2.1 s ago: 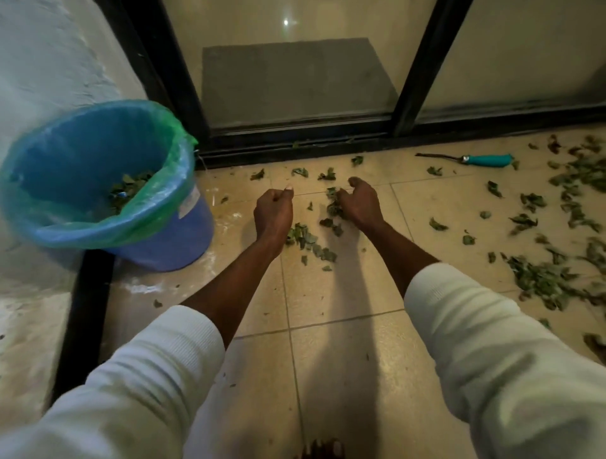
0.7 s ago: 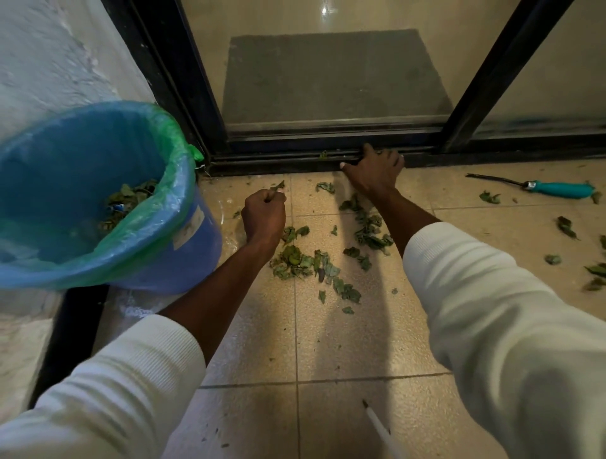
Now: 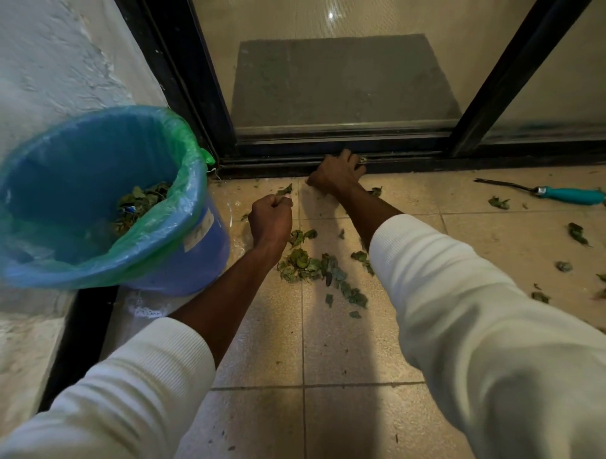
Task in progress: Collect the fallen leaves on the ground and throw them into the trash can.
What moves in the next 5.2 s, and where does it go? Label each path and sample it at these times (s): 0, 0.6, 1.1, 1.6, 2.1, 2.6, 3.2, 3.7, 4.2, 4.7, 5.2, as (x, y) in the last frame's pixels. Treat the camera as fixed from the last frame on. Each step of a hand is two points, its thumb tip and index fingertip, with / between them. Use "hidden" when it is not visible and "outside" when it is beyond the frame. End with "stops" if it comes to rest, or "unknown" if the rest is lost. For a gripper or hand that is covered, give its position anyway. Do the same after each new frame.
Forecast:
bunch of green leaves: (312, 268) (312, 268) (312, 268) (328, 284) (349, 285) (352, 355) (335, 357) (329, 371) (326, 355) (307, 365) (310, 373)
left hand: (285, 198)/(292, 208) (267, 204)/(247, 202) (288, 185)/(271, 173) (327, 250)/(332, 241) (345, 254)/(328, 240) (311, 288)/(310, 286) (315, 313)/(321, 337) (292, 319)/(304, 337) (312, 309)/(336, 322) (298, 323)/(320, 328) (308, 328)/(323, 342)
right hand: (309, 178)/(327, 166) (356, 186)/(372, 183) (319, 189)/(332, 171) (328, 252)/(323, 250) (348, 244)/(351, 227) (367, 328)/(387, 276) (336, 379)/(321, 309) (349, 348)/(342, 345) (346, 338)/(331, 333) (318, 355)/(315, 335) (315, 342)/(309, 342)

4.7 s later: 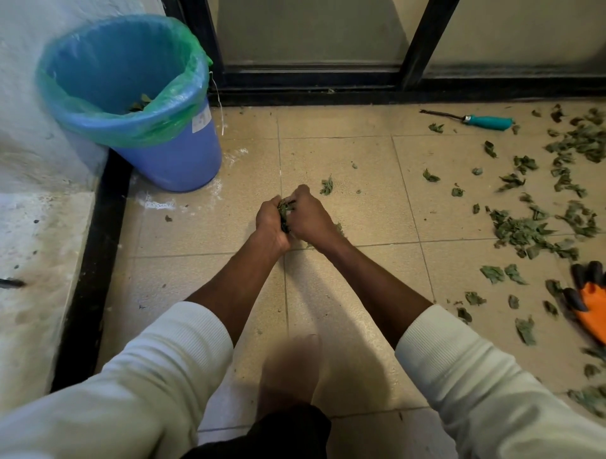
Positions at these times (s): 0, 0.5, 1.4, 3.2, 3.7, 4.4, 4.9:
bunch of green leaves: (286, 212) (289, 223) (277, 227) (317, 237) (316, 239) (314, 241) (323, 249)
left hand: (279, 201)/(296, 203) (287, 206)/(298, 209) (275, 211)/(276, 219) (315, 212)/(331, 223) unknown
right hand: (294, 213)/(292, 203) (292, 213)/(287, 213) (308, 221)/(321, 202) (318, 229)/(303, 215) unknown

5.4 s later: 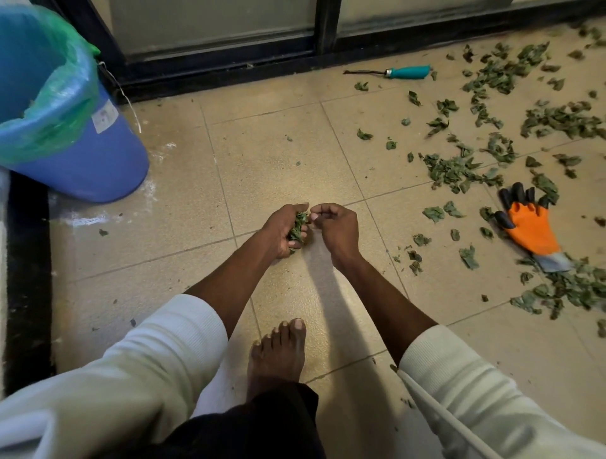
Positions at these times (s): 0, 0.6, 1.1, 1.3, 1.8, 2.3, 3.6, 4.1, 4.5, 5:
bunch of green leaves: (299, 225) (276, 219) (289, 223) (310, 225) (377, 241) (384, 230) (415, 246) (423, 240) (422, 234) (417, 223)
left hand: (309, 208)/(311, 219) (283, 211)/(277, 212) (301, 213)/(295, 219) (323, 214)/(324, 222) (385, 235)/(386, 237) (392, 221)/(387, 224) (431, 235)/(430, 243) (440, 232)/(439, 237) (436, 225)/(434, 230) (430, 214)/(430, 218)
right hand: (313, 220)/(309, 213) (311, 226)/(310, 224) (318, 246)/(311, 244) (339, 224)/(332, 225) (396, 237)/(396, 237) (395, 276)/(387, 248) (438, 255)/(426, 235) (459, 238)/(455, 236) (461, 234)/(481, 230) (464, 206)/(493, 205)

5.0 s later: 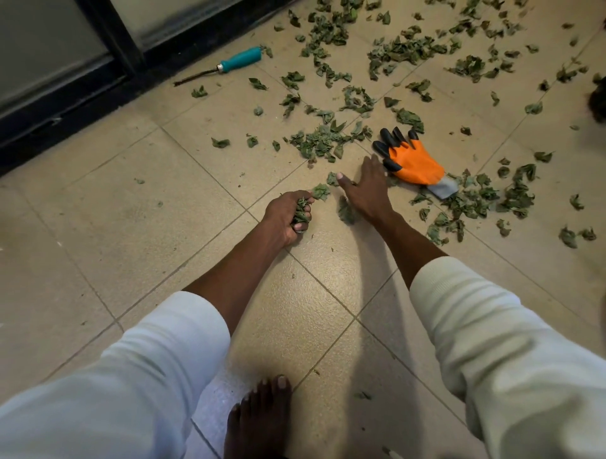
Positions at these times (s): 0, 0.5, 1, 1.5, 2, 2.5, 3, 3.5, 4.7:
bunch of green leaves: (302, 211) (290, 186) (286, 162) (262, 166) (271, 198) (272, 189) (267, 190) (255, 203) (282, 219)
bunch of green leaves: (320, 142) (320, 142) (315, 142) (305, 156) (309, 183) (308, 182) (290, 189) (297, 185) (325, 218)
left hand: (310, 197)/(311, 201) (299, 169)/(299, 176) (293, 146)/(294, 152) (269, 147)/(270, 154) (279, 180)/(278, 186) (275, 171)/(276, 173) (272, 178)/(271, 180) (263, 191)/(261, 193) (291, 204)/(289, 206)
right hand: (339, 173)/(368, 159) (327, 148)/(338, 150) (328, 121)/(336, 122) (297, 114)/(304, 122) (326, 193)/(347, 155) (310, 215)/(332, 156) (280, 198)/(285, 178) (300, 189)/(298, 182) (316, 213)/(329, 213)

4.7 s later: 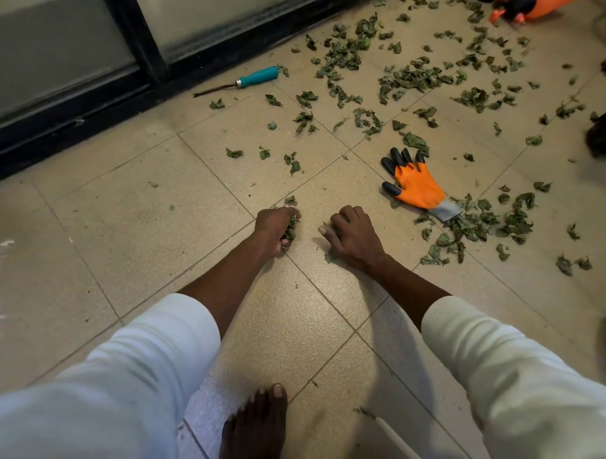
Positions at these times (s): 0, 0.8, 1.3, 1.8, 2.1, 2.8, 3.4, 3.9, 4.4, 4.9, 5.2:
bunch of green leaves: (290, 230) (284, 242) (217, 219) outside outside hidden hidden hidden hidden hidden hidden
bunch of green leaves: (331, 232) (336, 233) (252, 192) outside outside hidden hidden hidden hidden hidden hidden
small handful of green leaves: hidden hidden hidden hidden hidden hidden hidden (287, 157) (287, 157) (280, 153) (264, 154)
left hand: (300, 217)/(297, 218) (291, 227)/(292, 231) (208, 195)/(214, 203) outside outside outside (31, 13)/(61, 35) (207, 69)/(215, 82) (269, 144)/(271, 148) (274, 152)/(285, 160) (235, 150)/(244, 140)
right hand: (323, 227)/(335, 227) (339, 227)/(339, 240) (374, 192)/(376, 164) outside outside outside (91, 38)/(58, 26) (228, 45)/(231, 53) (295, 206)/(281, 194) (283, 151)/(276, 150) (292, 146)/(303, 144)

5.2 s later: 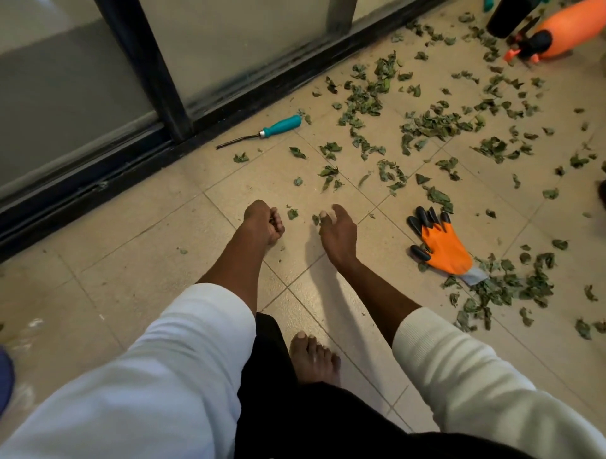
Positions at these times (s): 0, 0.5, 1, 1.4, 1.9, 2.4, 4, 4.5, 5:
small handful of green leaves: (296, 223) (269, 224) (243, 224) (284, 217) (290, 194) (277, 188) (273, 219) (294, 207) (285, 200)
left hand: (266, 216)/(277, 210) (223, 212)/(236, 209) (241, 208)/(255, 217) (286, 205)/(290, 207) (286, 182)/(295, 183) (273, 175)/(281, 175) (276, 201)/(285, 208) (292, 188)/(308, 201) (285, 194)/(287, 193)
right hand: (325, 215)/(333, 207) (253, 225)/(259, 199) (289, 239)/(282, 233) (279, 214)/(271, 211) (318, 173)/(339, 175) (304, 151)/(323, 131) (312, 232)/(301, 220) (296, 212)/(282, 207) (290, 202)/(287, 202)

